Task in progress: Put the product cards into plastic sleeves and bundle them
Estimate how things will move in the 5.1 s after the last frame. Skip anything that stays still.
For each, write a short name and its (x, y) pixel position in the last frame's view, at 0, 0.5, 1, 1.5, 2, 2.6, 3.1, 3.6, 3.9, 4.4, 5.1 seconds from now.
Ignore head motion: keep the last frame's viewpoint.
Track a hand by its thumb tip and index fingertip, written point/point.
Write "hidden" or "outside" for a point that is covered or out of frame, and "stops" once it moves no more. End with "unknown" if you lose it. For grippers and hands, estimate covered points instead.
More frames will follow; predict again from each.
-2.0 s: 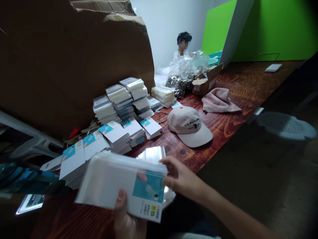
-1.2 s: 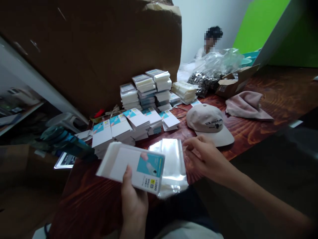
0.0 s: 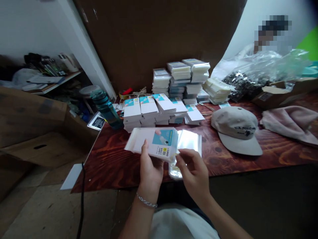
bundle of sleeved product cards: (153, 143) (148, 143) (146, 145) (139, 146) (140, 149) (142, 148) (149, 151) (144, 148) (142, 148) (143, 141) (179, 109)
yellow rubber band: hidden hidden hidden hidden hidden hidden hidden (179, 155) (190, 151) (211, 138) (258, 109)
left hand: (149, 140)/(154, 135) (147, 142)/(151, 138) (146, 144)/(150, 140) (139, 146)/(143, 141) (139, 147)/(143, 142) (136, 149)/(142, 136) (143, 148)/(148, 138) (144, 148)/(144, 141) (144, 146)/(142, 142) (149, 142)/(148, 138) (184, 102)/(184, 102)
right hand: (178, 158)/(179, 153) (172, 156)/(171, 153) (170, 157)/(175, 164) (167, 165)/(166, 151) (171, 165)/(167, 152) (177, 179)/(184, 159) (178, 184)/(187, 154) (183, 157)/(182, 151) (198, 156)/(194, 145) (218, 150)/(207, 140) (269, 118)/(260, 112)

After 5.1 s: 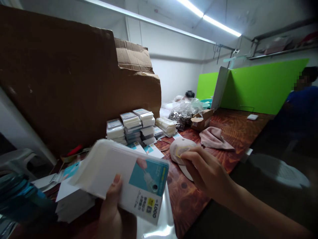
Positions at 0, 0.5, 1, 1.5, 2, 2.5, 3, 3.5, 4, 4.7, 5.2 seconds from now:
bundle of sleeved product cards: (122, 179) (122, 162) (115, 160) (112, 162) (114, 163) (118, 164) (114, 164) (114, 164) (105, 161) (105, 160) (97, 159)
yellow rubber band: (179, 158) (169, 172) (165, 172) (163, 173) (159, 170) (157, 159) (151, 158) (146, 164) (134, 166) (133, 161) (126, 160)
left hand: (123, 173)/(129, 166) (120, 159)/(122, 152) (112, 156)/(114, 150) (109, 159)/(112, 150) (109, 159)/(112, 150) (115, 158)/(121, 150) (113, 159)/(119, 152) (110, 159)/(118, 151) (102, 157)/(110, 149) (100, 159)/(112, 152) (93, 159)/(104, 149)
right hand: (187, 163)/(181, 161) (170, 170)/(174, 176) (173, 164)/(168, 169) (164, 178)/(162, 163) (156, 183)/(158, 160) (151, 178)/(152, 145) (146, 174)/(147, 144) (137, 181)/(141, 149) (120, 175)/(139, 150) (119, 179)/(131, 157) (106, 180)/(122, 156)

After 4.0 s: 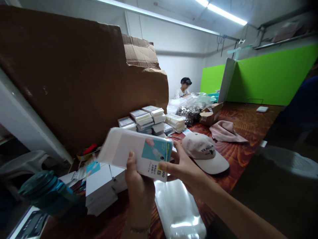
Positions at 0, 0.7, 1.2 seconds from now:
bundle of sleeved product cards: (137, 153) (134, 153) (127, 152)
yellow rubber band: (166, 157) (162, 153) (155, 152)
left hand: (133, 150)/(136, 143) (130, 152)/(137, 146) (124, 152)/(128, 144)
right hand: (159, 165)/(165, 143) (154, 169)/(156, 150) (142, 170)/(148, 149)

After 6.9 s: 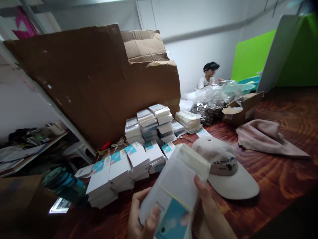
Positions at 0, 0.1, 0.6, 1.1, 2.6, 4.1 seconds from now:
bundle of sleeved product cards: (175, 193) (176, 194) outside (171, 203) (123, 118) (161, 125)
yellow rubber band: (175, 198) (170, 198) outside (152, 191) (119, 118) (142, 121)
right hand: (196, 176)/(173, 176) (210, 174)/(183, 174) outside/(185, 234) (161, 201)/(154, 199) (163, 152)/(166, 146) (152, 139)/(154, 133)

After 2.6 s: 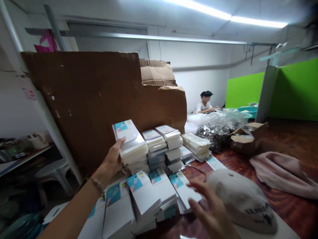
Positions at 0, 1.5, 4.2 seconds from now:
bundle of sleeved product cards: (129, 138) (177, 150) (137, 142)
yellow rubber band: (130, 141) (174, 152) hidden
left hand: (127, 139)/(132, 142) (173, 186)/(154, 163) unknown
right hand: (190, 194)/(189, 183) (194, 183)/(187, 169) (200, 214)/(201, 215)

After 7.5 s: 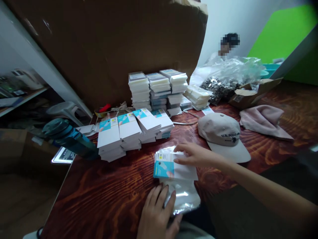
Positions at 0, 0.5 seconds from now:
right hand: (177, 162)/(173, 153) (178, 184)/(170, 154)

